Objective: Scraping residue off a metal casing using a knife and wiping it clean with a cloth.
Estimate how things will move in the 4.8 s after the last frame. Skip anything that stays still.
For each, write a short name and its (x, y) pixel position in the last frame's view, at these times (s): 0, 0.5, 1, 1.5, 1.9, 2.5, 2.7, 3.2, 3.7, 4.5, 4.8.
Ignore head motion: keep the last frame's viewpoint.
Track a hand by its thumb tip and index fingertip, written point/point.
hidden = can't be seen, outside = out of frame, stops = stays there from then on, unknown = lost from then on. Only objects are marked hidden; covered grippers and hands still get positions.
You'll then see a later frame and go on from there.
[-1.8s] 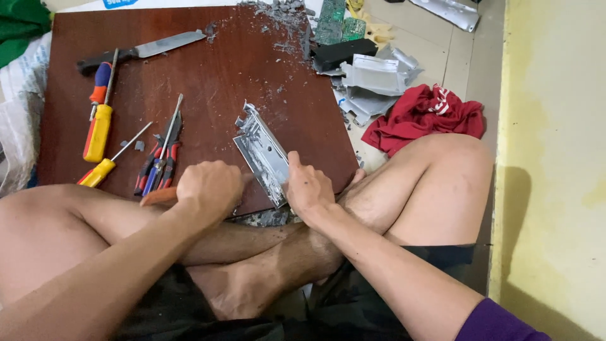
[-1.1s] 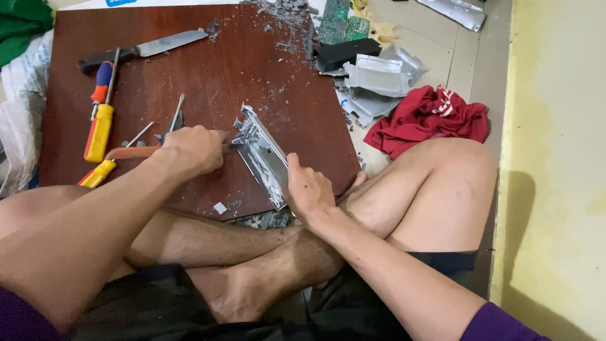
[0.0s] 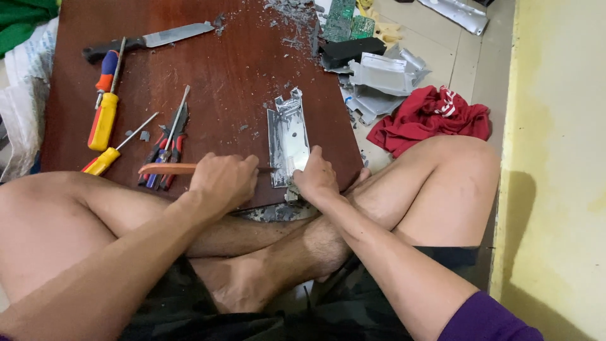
knife with orange wooden handle: (210, 170) (216, 191) (217, 189) (209, 189) (217, 190) (217, 192) (219, 193) (214, 186) (215, 192) (212, 193) (218, 192)
left hand: (247, 170)/(245, 172) (259, 189)/(246, 192) (259, 189)/(247, 191) (257, 187)/(244, 190) (252, 187)/(247, 191) (260, 190)/(249, 193) (261, 194)/(251, 195) (259, 181)/(246, 186) (259, 184)/(248, 190) (257, 188)/(248, 192) (260, 189)/(251, 195)

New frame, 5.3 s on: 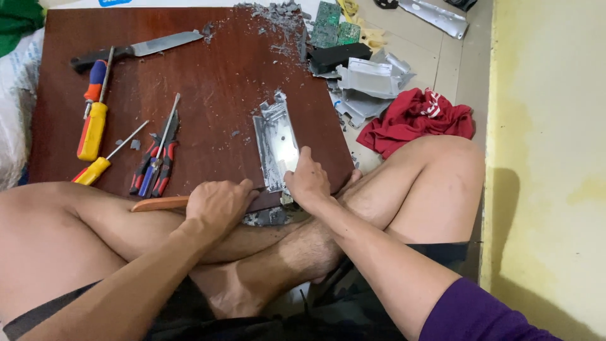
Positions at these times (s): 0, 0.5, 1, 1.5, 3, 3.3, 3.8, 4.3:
silver metal casing: (277, 144) (277, 143) (274, 143) (273, 145) (288, 145) (287, 146) (307, 148) (303, 144)
knife with orange wooden handle: (205, 200) (203, 193) (202, 192) (207, 196) (209, 200) (209, 200) (206, 193) (219, 206)
left hand: (248, 192)/(239, 197) (248, 184)/(236, 190) (247, 185)/(238, 190) (248, 189)/(238, 194) (245, 192)/(244, 196) (242, 198)/(247, 198) (246, 175)/(243, 179) (250, 183)/(248, 187)
right hand: (294, 173)/(307, 153) (293, 171)/(307, 152) (291, 173)/(305, 152) (289, 174)/(305, 150) (297, 174)/(314, 159) (297, 174)/(315, 158) (297, 175)/(321, 170) (294, 174)/(315, 167)

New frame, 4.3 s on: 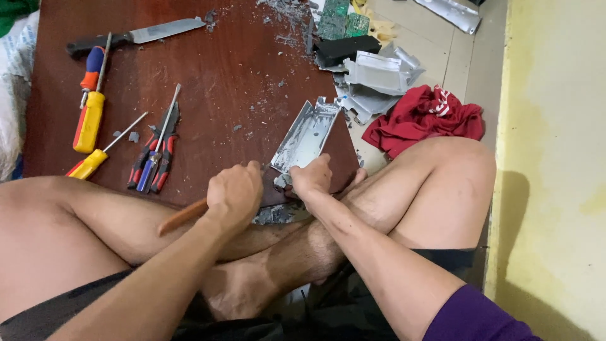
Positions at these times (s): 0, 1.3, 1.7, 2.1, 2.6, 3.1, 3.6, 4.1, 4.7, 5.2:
silver metal casing: (306, 138) (305, 137) (303, 137) (301, 138) (301, 138) (301, 138) (298, 139) (291, 136) (270, 130) (263, 133)
knife with orange wooden handle: (218, 200) (221, 204) (219, 206) (226, 204) (221, 202) (217, 190) (212, 171) (207, 194) (194, 188) (194, 170)
left hand: (251, 177)/(249, 182) (257, 185)/(252, 188) (249, 183)/(249, 187) (258, 189)/(259, 195) (252, 191)/(254, 194) (250, 186)/(252, 194) (265, 187)/(253, 188) (247, 178)/(242, 181) (250, 180)/(232, 182) (255, 179)/(251, 186)
right hand: (296, 169)/(318, 163) (295, 169)/(317, 161) (292, 169)/(320, 160) (291, 171)/(316, 162) (292, 170)/(318, 160) (291, 171)/(317, 160) (291, 171)/(314, 159) (292, 167)/(309, 155) (284, 166)/(297, 147) (284, 166)/(295, 143)

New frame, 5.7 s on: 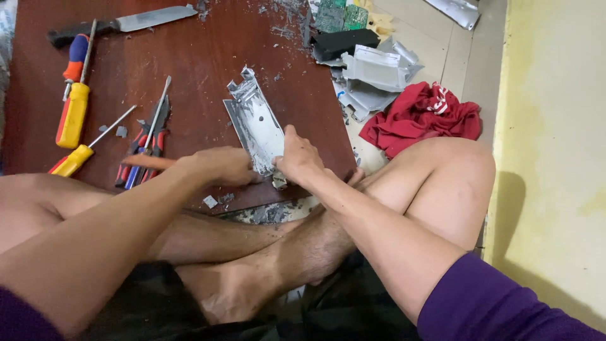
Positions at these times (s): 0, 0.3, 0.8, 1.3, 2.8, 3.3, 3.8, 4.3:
knife with orange wooden handle: (193, 169) (139, 155) (131, 154) (148, 177) (148, 177) (156, 168) (142, 159) (142, 159)
blue-handled screwdriver: (150, 134) (150, 134) (150, 134) (139, 110) (200, 175) (159, 132) (244, 206) (246, 200)
left hand: (255, 175)/(247, 180) (192, 152)/(192, 155) (132, 150)/(113, 146) (136, 133)/(117, 130) (187, 203)/(188, 188) (162, 172)/(147, 165) (241, 213)/(246, 212) (239, 216)/(251, 200)
right hand: (278, 158)/(287, 137) (277, 154)/(287, 134) (291, 161)/(300, 140) (293, 161)/(300, 138) (294, 152)/(301, 131) stops

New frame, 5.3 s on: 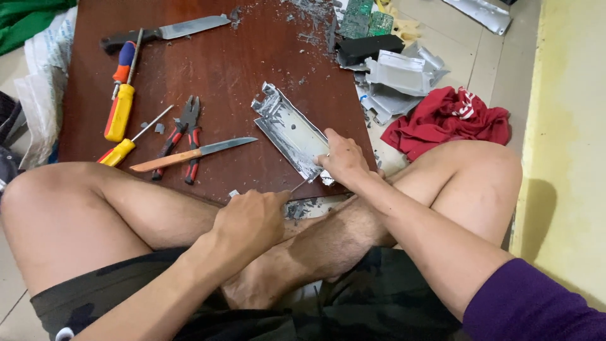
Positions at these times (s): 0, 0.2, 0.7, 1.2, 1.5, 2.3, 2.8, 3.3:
left hand: (267, 211)/(288, 203) (267, 210)/(287, 201) (278, 215)/(291, 198) (272, 212)/(289, 196) (283, 214)/(297, 194) (280, 222)/(291, 197) (283, 214)/(293, 193) (289, 217)/(290, 196)

